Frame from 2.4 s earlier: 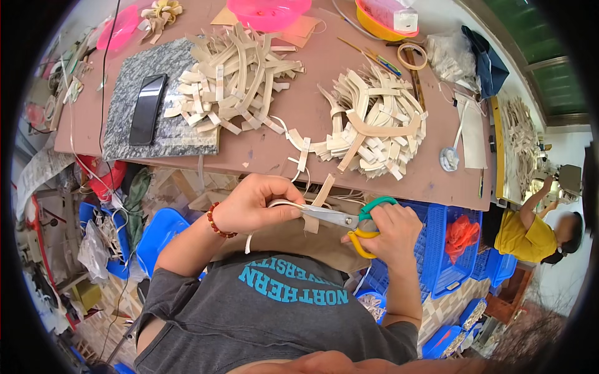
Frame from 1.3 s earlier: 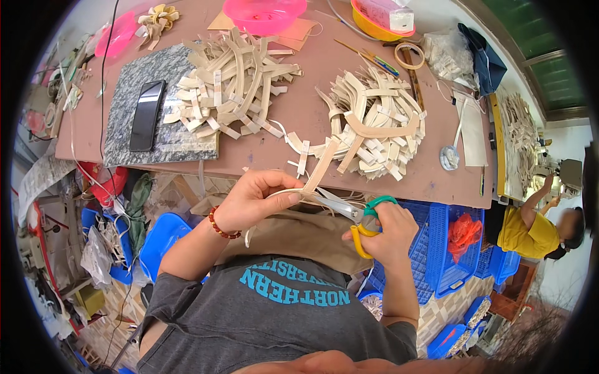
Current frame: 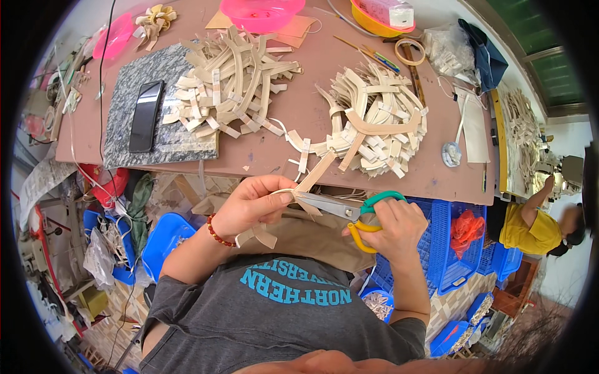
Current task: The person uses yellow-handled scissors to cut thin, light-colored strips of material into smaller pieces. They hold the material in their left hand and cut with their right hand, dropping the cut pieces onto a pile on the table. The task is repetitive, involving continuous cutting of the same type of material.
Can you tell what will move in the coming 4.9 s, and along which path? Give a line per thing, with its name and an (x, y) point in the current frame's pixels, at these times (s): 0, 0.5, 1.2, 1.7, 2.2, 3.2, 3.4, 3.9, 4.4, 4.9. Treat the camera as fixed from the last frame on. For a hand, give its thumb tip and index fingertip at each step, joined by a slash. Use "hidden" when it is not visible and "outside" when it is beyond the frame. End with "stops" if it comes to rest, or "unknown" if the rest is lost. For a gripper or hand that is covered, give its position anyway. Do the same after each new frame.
yellow and green handled scissors: (354, 212) (355, 212) (375, 219) (361, 223) (356, 197) (438, 103) (431, 85) (444, 94) (390, 167) (338, 206)
beige branched sandal strap: (295, 194) (295, 192) (243, 48) hidden hidden hidden hidden hidden hidden hidden
beige branched sandal strap: (380, 129) (380, 129) (380, 129) (384, 128) (316, 136) (287, 149) (285, 148) (263, 123) (262, 144) (266, 152)
beige branched sandal strap: hidden hidden hidden hidden (296, 97) (422, 83) (418, 83) hidden hidden hidden
left hand: (288, 198)/(301, 195) (289, 197)/(301, 193) (233, 56)/(234, 34) (358, 128)/(362, 121) (307, 166)/(315, 160) (276, 141)/(287, 134) (271, 141)/(280, 134) (287, 146)/(289, 138) (296, 162)/(294, 141) (299, 163)/(292, 144)
right hand: (347, 228)/(378, 212) (348, 227)/(379, 214) (361, 226)/(376, 225) (343, 231)/(358, 228) (343, 212)/(338, 203) (428, 104)/(439, 107) (421, 102)/(434, 100) (434, 108)/(441, 99) (368, 178)/(380, 169) (320, 226)/(346, 210)

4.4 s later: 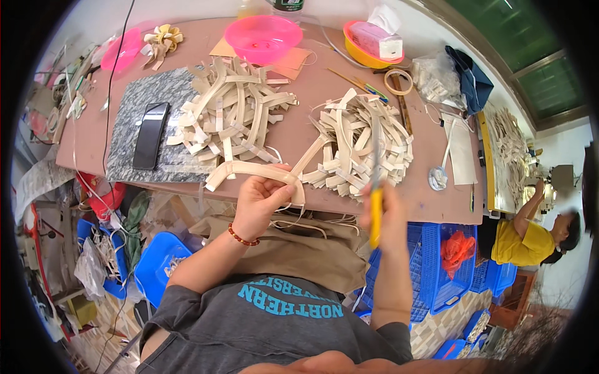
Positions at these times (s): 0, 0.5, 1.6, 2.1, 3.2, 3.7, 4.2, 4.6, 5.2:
yellow and green handled scissors: (376, 192) (328, 229) (342, 207) (315, 244) (315, 242) (315, 244) (317, 247) (317, 246) (321, 252)
beige branched sandal strap: (260, 170) (264, 178) (285, 181) (272, 175) (273, 181) (274, 179) (280, 180) stops
left hand: (290, 187)/(289, 169) (293, 189)/(287, 171) (290, 203)/(294, 194) (291, 192)/(290, 179) (295, 197)/(293, 181) (295, 198)/(293, 183) (293, 200)/(294, 187) (294, 200)/(297, 186) (291, 205)/(298, 190)
right hand: (355, 202)/(367, 194) (312, 248)/(336, 233) (326, 226)/(326, 215) (321, 272)/(301, 255) (319, 267)/(302, 255) (327, 272)/(301, 261) (343, 272)/(302, 268) (339, 274)/(300, 267) (320, 270)/(314, 272)

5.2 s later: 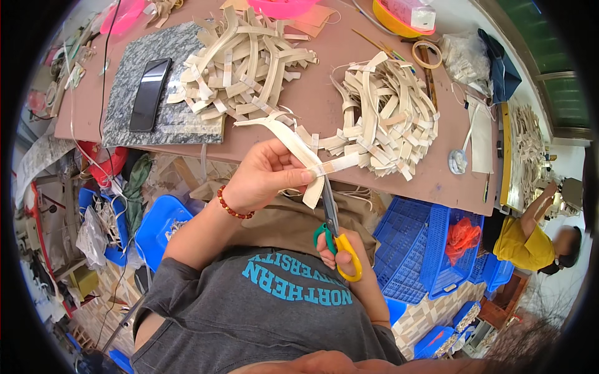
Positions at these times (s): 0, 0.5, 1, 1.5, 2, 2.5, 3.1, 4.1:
beige branched sandal strap: (296, 146) (297, 151) (301, 155) (298, 153) (305, 157) (303, 159) (310, 161) (312, 173)
left hand: (307, 175)/(315, 158) (306, 185)/(316, 169) (309, 190)/(316, 180) (307, 192)/(315, 180) (314, 189)/(326, 180) (312, 193)/(324, 184) (312, 183)/(324, 169) (313, 187)/(324, 162)
right hand: (332, 250)/(323, 249) (331, 253)/(320, 249) (344, 261)/(316, 250) (326, 254)/(325, 251) (322, 251)/(320, 247) stops

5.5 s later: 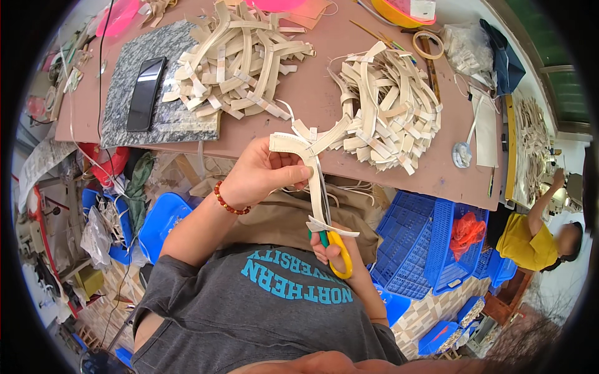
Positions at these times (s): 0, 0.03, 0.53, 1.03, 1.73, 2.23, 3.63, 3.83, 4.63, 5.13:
yellow and green handled scissors: (328, 224) (328, 224) (326, 223) (322, 226) (320, 234) (326, 225) (328, 230) (326, 226) (326, 234) (336, 230)
beige branched sandal strap: (314, 182) (313, 182) (315, 188) (304, 193) (287, 211) (302, 198) (293, 204) (292, 208) (255, 170) (195, 60)
left hand: (309, 170)/(311, 161) (309, 171)/(312, 162) (310, 174)/(317, 161) (303, 172)/(303, 164) (284, 191)/(284, 190) (306, 178)/(311, 153) (306, 189)/(302, 157) (306, 194)/(304, 163) (241, 161)/(249, 117) (321, 127)/(322, 119)
right hand: (320, 247)/(309, 232) (319, 247)/(309, 233) (334, 248)/(312, 241) (312, 241)/(310, 237) (306, 259)/(318, 244) (314, 247)/(323, 240) (317, 246)/(319, 246) (314, 246)/(317, 243) (320, 256)/(325, 249) (331, 253)/(333, 245)

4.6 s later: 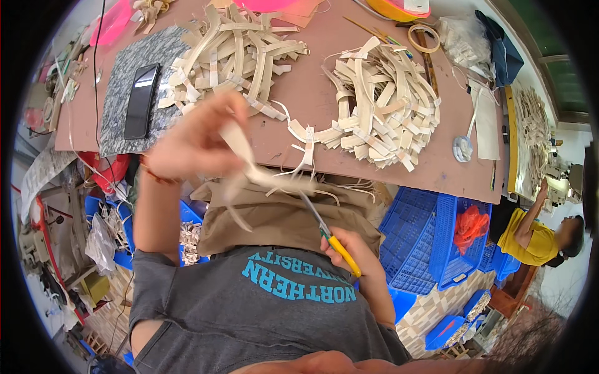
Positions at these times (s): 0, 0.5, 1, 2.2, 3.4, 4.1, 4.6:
yellow and green handled scissors: (327, 234) (336, 229) (337, 225) (340, 177) (435, 74) (348, 186) (340, 169)
beige branched sandal strap: (251, 173) (184, 66) stops
beige branched sandal strap: hidden hidden (359, 93) (296, 182) (294, 195) (299, 142) (308, 150)
beige branched sandal strap: hidden hidden hidden (330, 131) (405, 57) (393, 84) (393, 84)
left hand: (235, 166)/(240, 122) (317, 126)/(317, 118) (348, 94)/(365, 86) (299, 149)/(296, 143) (265, 170)/(257, 162) (261, 136)/(256, 120) (300, 196)/(306, 182)
right hand: (321, 256)/(326, 249) (333, 253)/(335, 245) (332, 248)/(334, 242) (319, 191)/(329, 174) (422, 94)/(442, 89) (317, 192)/(337, 179) (304, 184)/(321, 174)

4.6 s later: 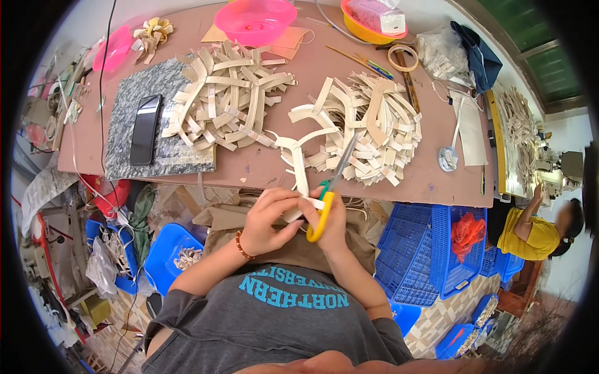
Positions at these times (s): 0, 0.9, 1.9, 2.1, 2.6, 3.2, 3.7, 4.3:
yellow and green handled scissors: (330, 189) (347, 226) (323, 226) (320, 227) (319, 228) (320, 230) (321, 233) (318, 238)
beige branched sandal strap: (300, 173) (302, 212) (265, 161) (263, 161) (262, 163) (266, 165) (269, 162) (273, 164)
left hand: (295, 216)/(299, 202) (302, 235)/(317, 216) (293, 179)/(276, 146) (295, 182)/(275, 147) (295, 184)/(276, 149) (299, 187)/(281, 151) (297, 189)/(283, 151) (289, 185)/(291, 166)
right hand: (298, 204)/(313, 195) (312, 238)/(325, 223) (327, 253)/(312, 242) (332, 257)/(308, 245) (331, 258)/(306, 243) (334, 262)/(306, 247) (320, 256)/(311, 256) (315, 258)/(310, 258)

